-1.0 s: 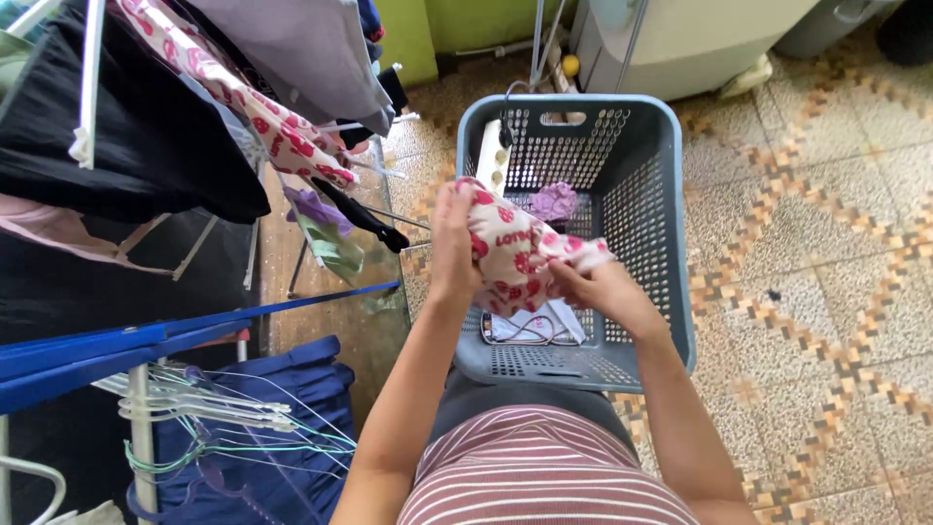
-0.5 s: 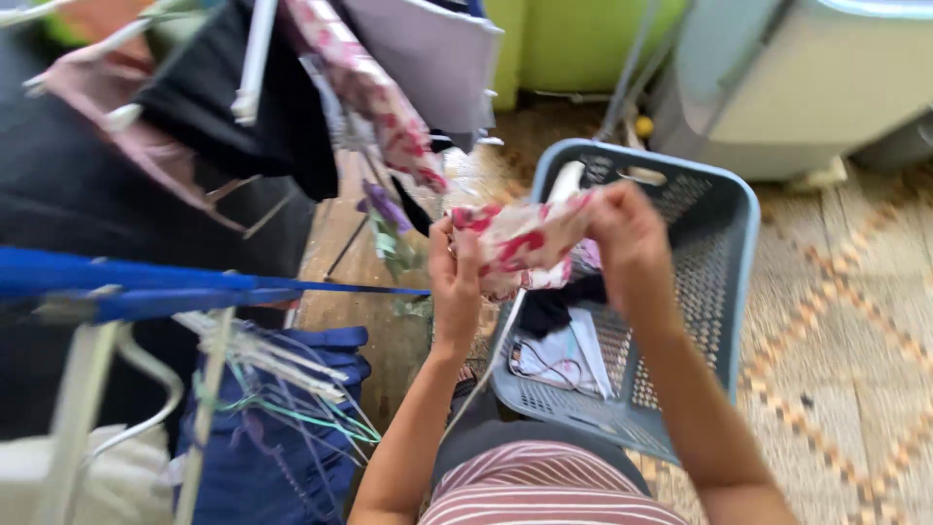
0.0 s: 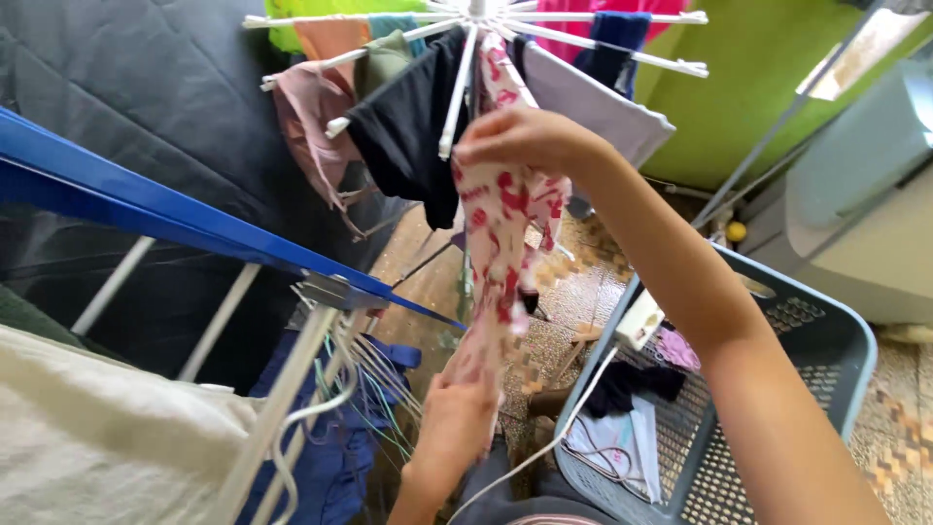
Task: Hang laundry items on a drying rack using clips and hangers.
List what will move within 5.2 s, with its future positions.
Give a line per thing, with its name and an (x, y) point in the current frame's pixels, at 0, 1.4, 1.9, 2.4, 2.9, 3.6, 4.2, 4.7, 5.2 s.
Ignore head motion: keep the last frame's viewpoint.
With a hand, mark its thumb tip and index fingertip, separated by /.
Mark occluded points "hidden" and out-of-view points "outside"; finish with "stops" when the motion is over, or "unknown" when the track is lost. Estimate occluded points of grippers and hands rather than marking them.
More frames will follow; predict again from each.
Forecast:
white garment with pink print: (496, 255) (466, 144) (442, 141) (447, 133) (445, 173) (450, 154) (406, 154) stops
black sock: (652, 382) (652, 382) (652, 382) (652, 382) (652, 382) (652, 382) (652, 382) (652, 382) (611, 384)
left hand: (492, 396)/(487, 390) (460, 182)/(453, 199) (481, 211)/(466, 228) (441, 115)/(433, 121) (411, 146)/(409, 160) (442, 168)/(425, 168) (657, 383)/(633, 389) (661, 382)/(649, 385) (702, 379)/(699, 339)
right hand: (464, 148)/(466, 161) (418, 56)/(457, 61) (398, 2)/(408, 19) (429, 11)/outside (430, 94)/(448, 98) (450, 73)/(456, 73) (725, 336)/(716, 335) (682, 339)/(679, 317) (675, 353)/(680, 355)

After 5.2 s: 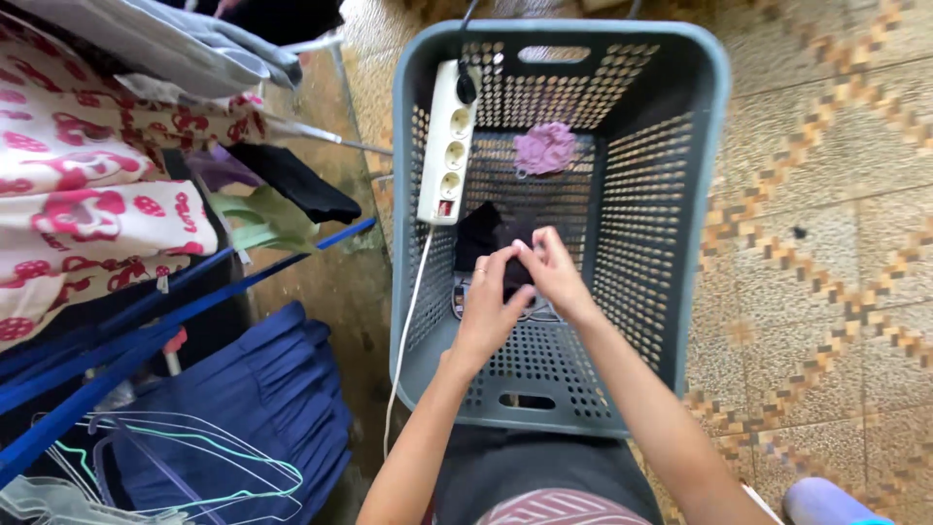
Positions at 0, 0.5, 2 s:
black sock: (518, 262) (469, 309) (465, 279)
left hand: (532, 292)/(512, 248) (505, 360)/(483, 345) (436, 378)/(422, 338)
right hand: (519, 249)/(528, 244) (496, 381)/(498, 364) (486, 411)/(481, 392)

